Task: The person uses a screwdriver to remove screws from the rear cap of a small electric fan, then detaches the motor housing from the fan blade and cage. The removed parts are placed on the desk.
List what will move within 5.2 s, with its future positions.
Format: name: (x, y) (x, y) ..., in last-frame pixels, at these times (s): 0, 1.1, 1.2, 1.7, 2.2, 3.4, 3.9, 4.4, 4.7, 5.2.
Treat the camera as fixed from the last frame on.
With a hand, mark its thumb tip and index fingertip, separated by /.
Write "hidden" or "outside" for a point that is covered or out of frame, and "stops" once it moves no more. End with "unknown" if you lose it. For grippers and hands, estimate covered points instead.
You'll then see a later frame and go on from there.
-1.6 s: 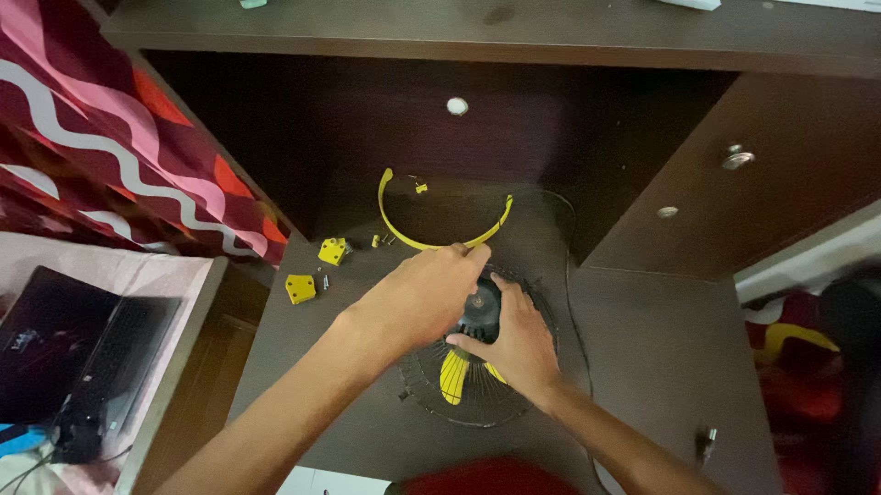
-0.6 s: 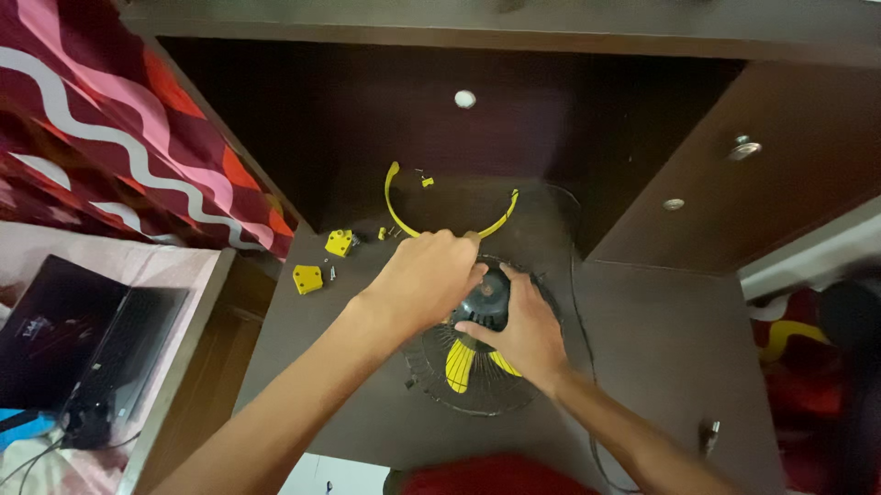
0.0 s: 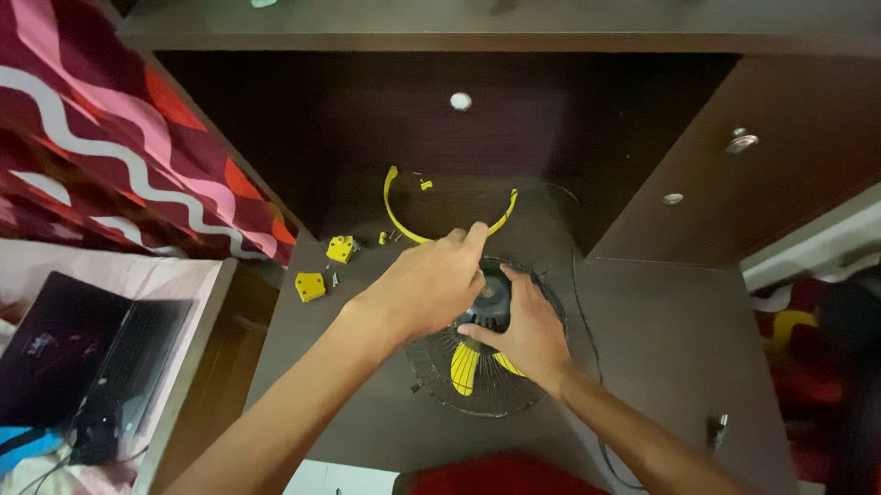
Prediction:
left hand: (476, 274)/(471, 249) (483, 271)/(458, 263) (486, 270)/(457, 264) (483, 263)/(453, 250) (469, 277)/(470, 257) (484, 270)/(453, 267) (478, 267)/(445, 263) (481, 279)/(475, 256) (469, 305)/(491, 263) (491, 275)/(475, 257)

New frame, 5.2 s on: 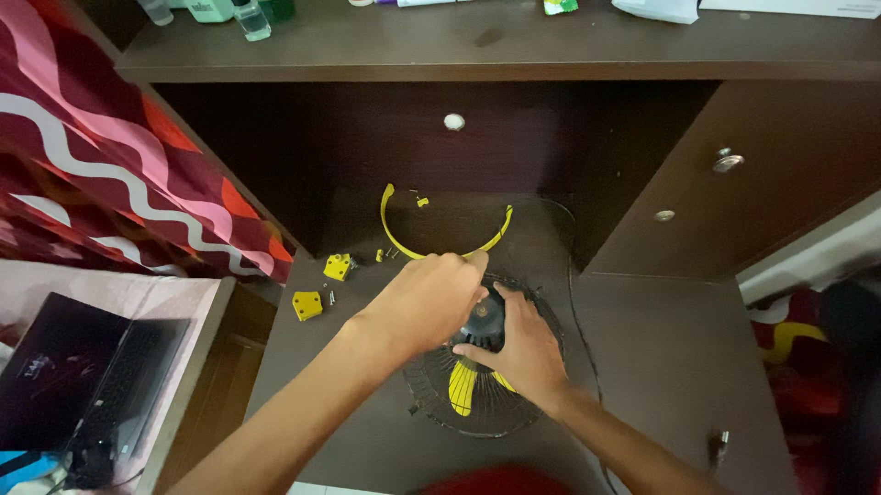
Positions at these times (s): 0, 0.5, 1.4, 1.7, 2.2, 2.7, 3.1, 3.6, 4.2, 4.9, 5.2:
left hand: (484, 293)/(468, 276) (482, 287)/(452, 284) (454, 302)/(465, 270) (456, 296)/(461, 274) (479, 287)/(466, 271) (486, 283)/(453, 280) (486, 279)/(462, 261) (476, 290)/(468, 274) (492, 281)/(467, 274) (471, 280)/(430, 300) (470, 293)/(468, 257)

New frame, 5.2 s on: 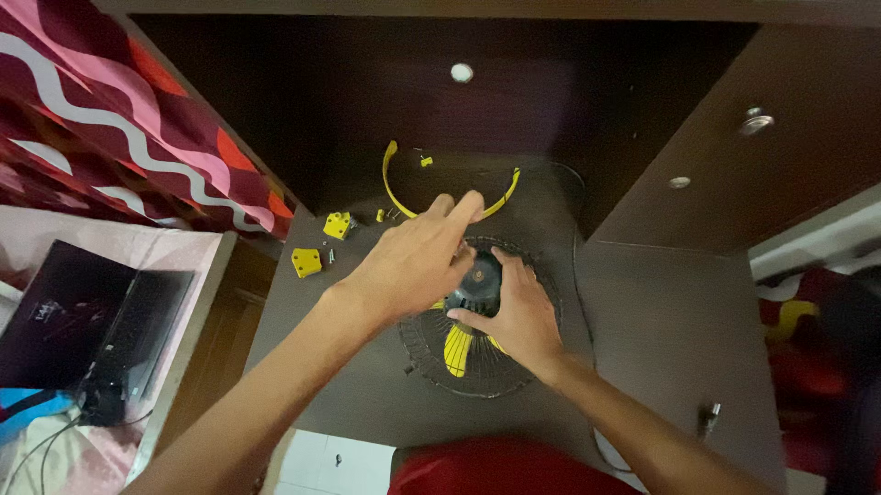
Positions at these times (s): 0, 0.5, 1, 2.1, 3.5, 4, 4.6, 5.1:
left hand: (465, 256)/(464, 219) (450, 263)/(458, 238) (462, 256)/(456, 240) (465, 254)/(470, 233) (466, 258)/(430, 256) (471, 266)/(457, 212) (463, 250)/(460, 241) (480, 249)/(455, 241)

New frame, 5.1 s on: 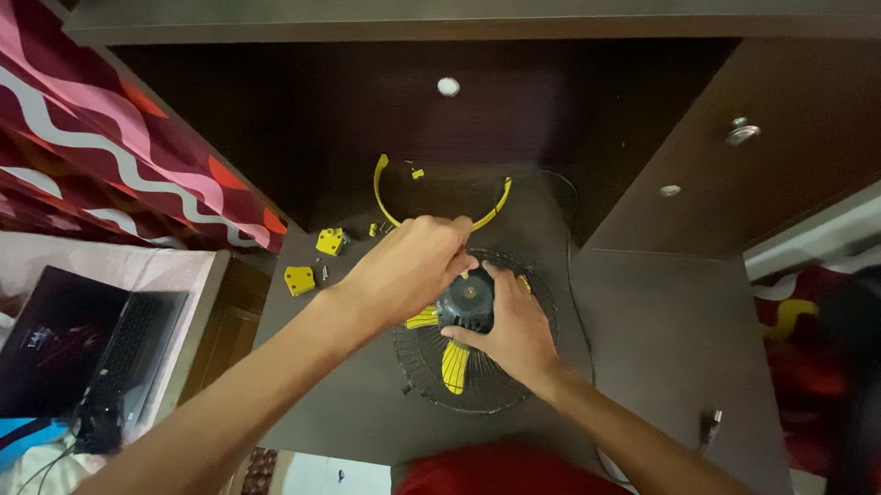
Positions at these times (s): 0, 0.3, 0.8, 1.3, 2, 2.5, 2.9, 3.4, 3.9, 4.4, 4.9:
left hand: (474, 262)/(448, 254) (475, 259)/(442, 257) (471, 261)/(449, 244) (463, 266)/(458, 256) (479, 246)/(455, 251) (480, 236)/(443, 251) (463, 250)/(442, 241) (459, 268)/(452, 252) (466, 270)/(446, 257) (471, 256)/(428, 255) (454, 255)/(446, 240)

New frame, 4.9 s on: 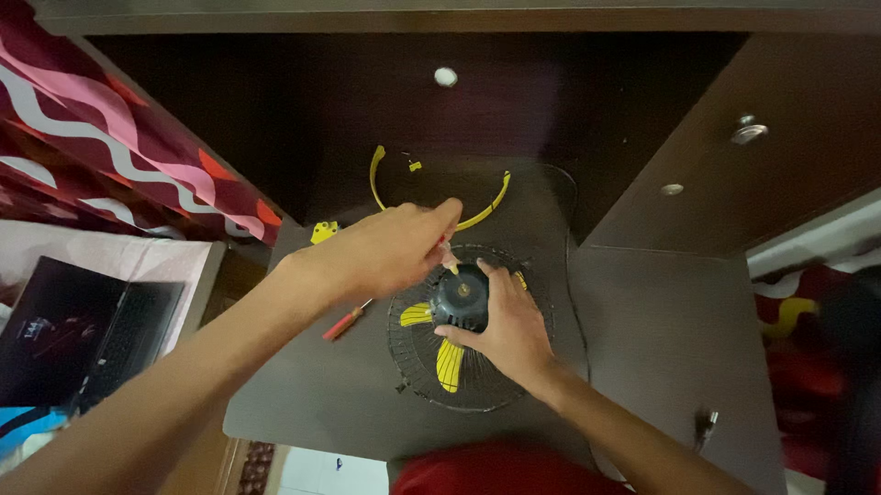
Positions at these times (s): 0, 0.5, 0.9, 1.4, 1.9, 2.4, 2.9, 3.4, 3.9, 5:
screwdriver with clear yellowish and red handle: (449, 257) (453, 264) (454, 270) (453, 275) (454, 264) (456, 266) (455, 269) (456, 273) (451, 262) (448, 273)
left hand: (445, 255)/(437, 239) (453, 272)/(447, 252) (457, 266)/(438, 248) (460, 268)/(417, 265) (455, 267)/(449, 240) (447, 275)/(453, 251) (459, 270)/(439, 255) (463, 266)/(433, 254) (457, 264)/(442, 236) (452, 270)/(417, 257)

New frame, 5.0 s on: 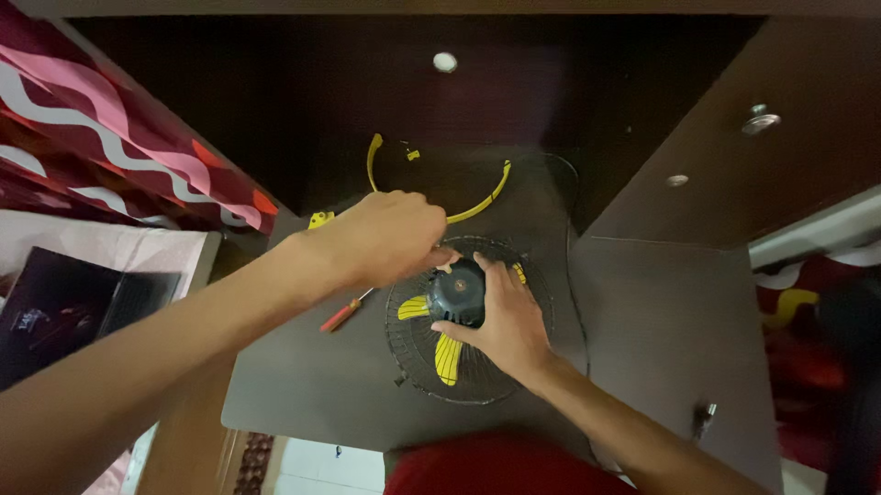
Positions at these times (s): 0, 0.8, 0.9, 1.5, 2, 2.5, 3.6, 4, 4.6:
screwdriver with clear yellowish and red handle: (445, 265) (448, 259) (450, 259) (456, 247) (451, 263) (453, 258) (453, 267) (453, 266) (451, 260)
left hand: (448, 263)/(413, 250) (442, 272)/(435, 244) (445, 264)/(440, 249) (468, 253)/(452, 241) (467, 243)/(433, 243) (457, 244)/(444, 228) (450, 269)/(421, 263) (451, 261)/(429, 240) (447, 269)/(445, 245)

